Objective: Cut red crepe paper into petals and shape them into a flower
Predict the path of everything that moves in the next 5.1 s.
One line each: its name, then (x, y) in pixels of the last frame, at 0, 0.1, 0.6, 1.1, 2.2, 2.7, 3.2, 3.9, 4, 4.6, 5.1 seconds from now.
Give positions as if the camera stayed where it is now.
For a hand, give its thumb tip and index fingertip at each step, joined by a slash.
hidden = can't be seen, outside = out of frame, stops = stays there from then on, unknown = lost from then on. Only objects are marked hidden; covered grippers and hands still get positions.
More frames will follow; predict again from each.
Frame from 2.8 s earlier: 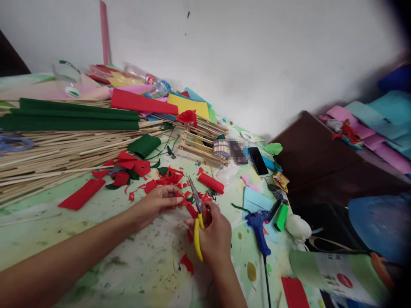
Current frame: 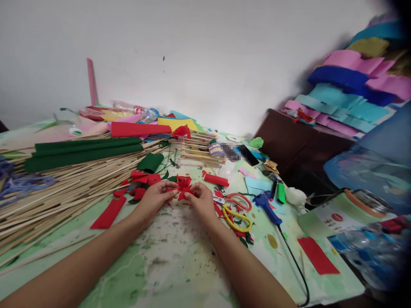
left hand: (180, 192)/(177, 187) (181, 193)/(178, 188) (182, 192)/(179, 188) (183, 192)/(180, 189) (184, 196)/(183, 188) stops
right hand: (185, 195)/(189, 192) (187, 193)/(192, 189) (190, 191)/(194, 186) (190, 190)/(195, 185) (185, 192)/(188, 188) (186, 192)/(187, 192) (187, 192)/(191, 185) stops

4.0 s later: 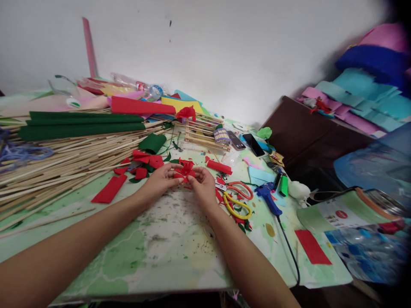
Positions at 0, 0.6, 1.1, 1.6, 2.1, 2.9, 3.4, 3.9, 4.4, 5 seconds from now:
red crepe paper petals: (185, 175) (186, 175) (186, 174) (186, 176) (185, 175) (198, 173) (211, 169) (227, 170) (233, 169) (207, 180)
left hand: (187, 179)/(184, 169) (188, 181)/(185, 168) (188, 180)/(184, 168) (186, 181)/(183, 166) (186, 179)/(183, 166) (177, 166)/(175, 160) (175, 161)/(177, 157) (177, 179)/(177, 174) unknown
right hand: (189, 176)/(192, 170) (189, 176)/(193, 170) (185, 179)/(192, 170) (189, 177)/(195, 168) (188, 177)/(195, 168) (194, 173)/(199, 167) (209, 170)/(211, 164) (230, 172)/(225, 171) (236, 169)/(233, 166) (209, 179)/(205, 176)

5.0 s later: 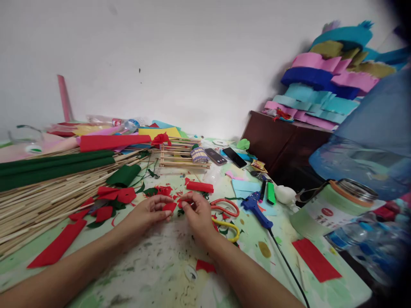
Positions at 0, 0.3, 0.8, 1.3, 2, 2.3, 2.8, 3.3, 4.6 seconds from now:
red crepe paper petals: (182, 204) (173, 206) (174, 208) (174, 208) (195, 196) (201, 194) (200, 192) (206, 190) (181, 203)
left hand: (174, 210)/(173, 201) (174, 211)/(173, 208) (176, 210)/(176, 212) (176, 212)/(173, 211) (153, 189)/(149, 198) (160, 199)/(159, 200) (155, 200)/(159, 198) (186, 208)/(187, 213) (176, 211)/(175, 212)
right hand: (184, 203)/(179, 201) (179, 206)/(176, 206) (179, 206)/(179, 203) (179, 207)/(179, 204) (193, 196)/(192, 192) (203, 189)/(202, 187) (199, 191)/(201, 186) (203, 188)/(204, 183) (177, 207)/(179, 203)

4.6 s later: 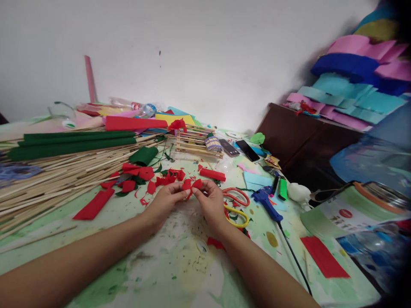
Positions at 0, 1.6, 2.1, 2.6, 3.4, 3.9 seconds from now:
red crepe paper petals: (197, 185) (204, 182) (204, 183) (199, 185) (190, 190) (191, 191)
small red crepe paper petal: (186, 184) (185, 200) hidden hidden hidden hidden
left hand: (193, 191)/(191, 192) (187, 203)/(190, 202) unknown
right hand: (193, 188)/(195, 185) (201, 184)/(203, 183) (203, 184)/(203, 184) (199, 186)/(199, 189) (191, 194)/(191, 199) (191, 193)/(191, 198)

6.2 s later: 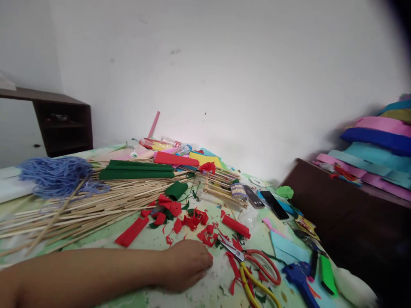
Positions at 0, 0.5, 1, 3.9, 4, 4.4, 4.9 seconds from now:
red crepe paper petals: hidden hidden (237, 246) hidden hidden hidden (200, 224)

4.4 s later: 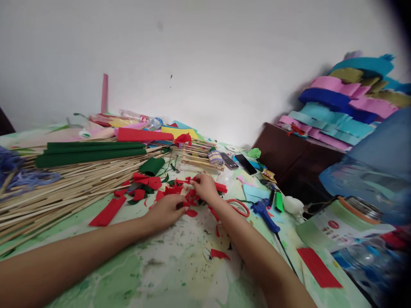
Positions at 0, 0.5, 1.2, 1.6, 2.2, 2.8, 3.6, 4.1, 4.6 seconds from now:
red crepe paper petals: hidden (180, 190) (179, 243) (179, 237) (189, 204) (190, 202) (190, 203) (188, 206) (191, 210)
left hand: (188, 208)/(185, 212) (190, 197)/(188, 186) (196, 211)/(196, 206) (182, 244)/(177, 237) (190, 204)/(187, 201) (188, 206)/(185, 199) (189, 202)/(184, 198) (189, 208)/(187, 203) (190, 211)/(190, 208)
right hand: (191, 183)/(193, 186) (202, 190)/(205, 193) (208, 191)/(208, 196) (219, 188)/(217, 191) (186, 211)/(187, 217) (188, 210)/(191, 207) (194, 203)/(194, 210) (186, 214)/(187, 203) (182, 220)/(188, 206)

